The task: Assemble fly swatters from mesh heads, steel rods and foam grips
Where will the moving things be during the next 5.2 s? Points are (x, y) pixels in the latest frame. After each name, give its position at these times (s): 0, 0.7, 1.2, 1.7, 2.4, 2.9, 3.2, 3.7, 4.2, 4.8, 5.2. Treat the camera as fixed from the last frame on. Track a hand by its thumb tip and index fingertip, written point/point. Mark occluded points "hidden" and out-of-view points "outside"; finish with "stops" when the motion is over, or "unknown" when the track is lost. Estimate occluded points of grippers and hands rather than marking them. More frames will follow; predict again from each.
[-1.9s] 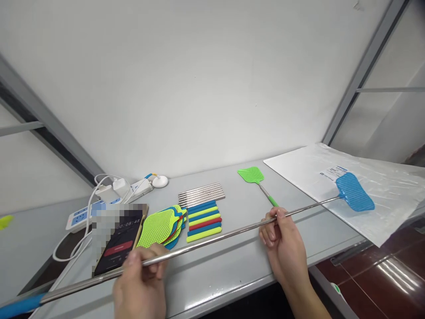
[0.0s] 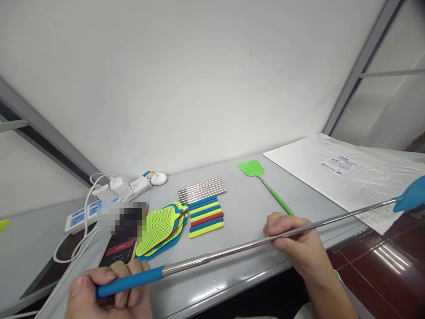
blue fly swatter: (272, 238) (294, 249) (251, 231) (284, 233) (264, 230) (255, 228) (250, 227) (249, 184) (248, 187) stops
right hand: (271, 239)/(271, 234) (239, 266)/(240, 256) (281, 217)/(278, 215) (255, 240)/(258, 236) (274, 227)/(261, 225) (297, 216)/(303, 229) (274, 220)/(280, 229) (254, 229)/(256, 218) (267, 202)/(262, 194) (268, 205)/(276, 193) (270, 205)/(263, 198)

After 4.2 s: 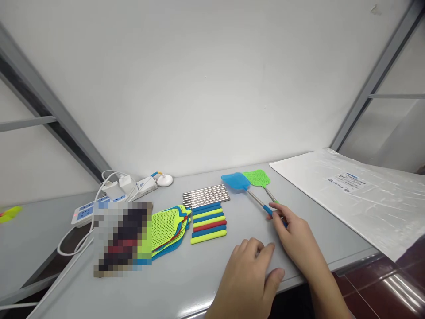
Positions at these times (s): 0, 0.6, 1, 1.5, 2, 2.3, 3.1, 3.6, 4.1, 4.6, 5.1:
blue fly swatter: (254, 196) (256, 201) (257, 198) (257, 199) (257, 199) (257, 198) (255, 199) (248, 195) (242, 196) stops
green fly swatter: (268, 191) (270, 192) (262, 191) (262, 193) (262, 193) (262, 193) (259, 195) (250, 194) (242, 191) (248, 190) (249, 190)
left hand: (281, 273)/(280, 249) (278, 270)/(279, 255) (278, 271)/(279, 256) (278, 271)/(280, 257) (278, 271)/(279, 257) (274, 270)/(276, 258) (186, 251)/(191, 242) (192, 257)/(198, 245) (194, 256)/(201, 252) (197, 252)/(203, 248) (206, 251)/(210, 239)
right hand: (272, 213)/(268, 205) (273, 216)/(281, 205) (275, 217)/(268, 209) (274, 215)/(273, 213) (274, 216)/(279, 215) (274, 216)/(279, 209) (273, 217)/(273, 209) (264, 210)/(263, 207) (253, 198)/(254, 201) (254, 196)/(255, 198) (232, 192)/(234, 192)

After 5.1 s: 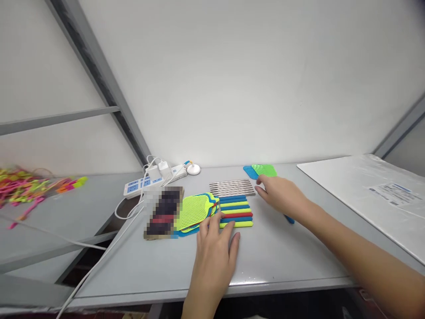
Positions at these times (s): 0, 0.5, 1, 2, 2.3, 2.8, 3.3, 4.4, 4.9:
yellow-green foam grip: (238, 224) (239, 229) (239, 238) (249, 247) (261, 254) (272, 247) hidden (264, 246) (142, 244)
telescopic steel rod: hidden (232, 183) (240, 159) (307, 239) (300, 249) hidden hidden (277, 228) (136, 219)
left hand: (235, 235)/(237, 225) (235, 241)/(238, 233) (233, 246)/(240, 232) (251, 253)/(260, 244) (262, 259)/(272, 252) (281, 250)/(287, 250) (268, 244)/(277, 237) (268, 249)/(274, 247) (143, 241)/(149, 232)
right hand: (259, 186)/(260, 187) (226, 185)/(227, 181) (242, 168)/(242, 166) (306, 236)/(307, 236) (275, 254)/(274, 253) (304, 223)/(293, 248) (255, 205)/(255, 227) (285, 222)/(261, 214) (197, 231)/(190, 212)

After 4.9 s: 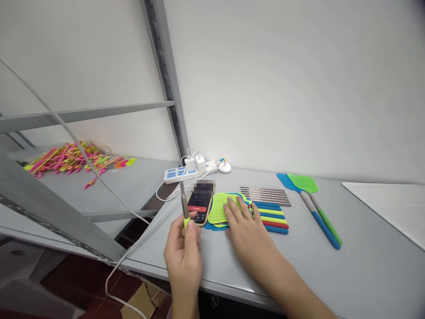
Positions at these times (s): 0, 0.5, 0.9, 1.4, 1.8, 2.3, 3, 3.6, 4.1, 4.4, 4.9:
yellow-green foam grip: (187, 224) (201, 230) (219, 231) (308, 262) (312, 267) (306, 264) (312, 268) (309, 261) (301, 253) (297, 248) (267, 251)
telescopic steel rod: (184, 200) (206, 204) (235, 206) (333, 253) (334, 260) (330, 253) (340, 263) (331, 256) (338, 248) (346, 254) (309, 258)
yellow-green mesh swatter head: (224, 208) (231, 213) (369, 224) outside (418, 246) (416, 244) (415, 249) (408, 247) outside outside (403, 278)
left hand: (190, 221)/(193, 215) (209, 222)/(210, 214) (232, 225)/(229, 219) (319, 267)/(320, 264) (320, 274)/(318, 264) (318, 268)/(316, 260) (323, 274)/(323, 268) (310, 269)/(316, 259) (307, 243)/(318, 243) (335, 284)/(361, 302) (326, 256)/(311, 280)
right hand: (230, 226)/(224, 205) (244, 220)/(232, 214) (389, 226)/(382, 229) outside outside/(424, 249) outside/(414, 257) outside/(422, 254) (418, 261)/(410, 271) (362, 248)/(352, 262) (369, 246)/(362, 260) (329, 254)/(324, 273)

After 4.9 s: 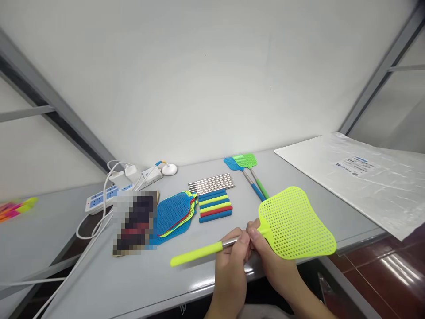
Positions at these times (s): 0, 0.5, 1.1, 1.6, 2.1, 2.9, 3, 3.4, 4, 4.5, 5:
yellow-green foam grip: (197, 254) (139, 276) (187, 279) (145, 268) (73, 274) (159, 274) (155, 287) (89, 280) (42, 276) (46, 305) (181, 259)
telescopic steel rod: (236, 240) (237, 239) (276, 241) (265, 229) (260, 226) (311, 233) (313, 234) (281, 231) (267, 229) (270, 239) (309, 238)
yellow-green mesh swatter head: (295, 224) (331, 210) (374, 213) (390, 196) (408, 171) hidden hidden hidden outside hidden hidden
left hand: (247, 233)/(241, 258) (195, 241)/(191, 275) (245, 245)/(239, 276) (196, 238)/(190, 269) (147, 239)/(141, 275) (232, 234)/(238, 267) (238, 233)/(246, 268) (197, 236)/(187, 277) (145, 233)/(137, 271) (131, 255)/(160, 279) (213, 235)/(215, 268)
right hand: (247, 230)/(247, 248) (290, 207)/(298, 229) (245, 243)/(249, 267) (284, 212)/(289, 235) (331, 194)/(345, 218) (293, 220)/(289, 247) (289, 223)/(285, 251) (292, 217)/(298, 245) (335, 195)/(342, 219) (343, 200)/(330, 216) (299, 221)/(282, 244)

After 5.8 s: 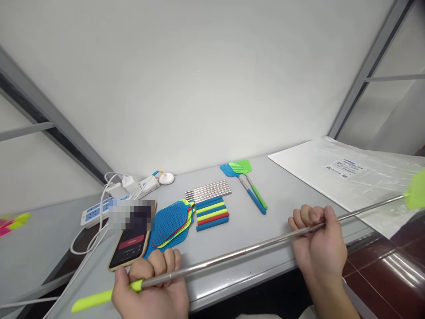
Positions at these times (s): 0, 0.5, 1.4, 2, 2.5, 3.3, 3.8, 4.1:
yellow-green foam grip: (106, 296) (152, 309) (149, 272) (116, 291) (138, 278) (162, 264) (161, 284) (160, 284)
telescopic steel rod: (279, 239) (286, 249) (261, 242) (250, 248) (224, 249) (239, 231) (240, 245) (239, 248)
yellow-green mesh swatter head: (417, 191) (406, 188) (363, 216) (360, 212) (318, 214) (315, 198) (318, 203) (322, 209)
left hand: (121, 264)/(144, 295) (174, 267)/(211, 280) (109, 263)/(143, 268) (94, 282)/(92, 315) (134, 253)/(147, 267) (114, 258)/(120, 271) (108, 258)/(150, 253) (98, 264)/(149, 262)
right hand: (327, 203)/(318, 223) (289, 229)/(269, 245) (314, 204)/(295, 200) (346, 222)/(293, 231) (325, 216)/(306, 202) (328, 198)/(307, 185) (330, 204)/(311, 190) (331, 212)/(307, 199)

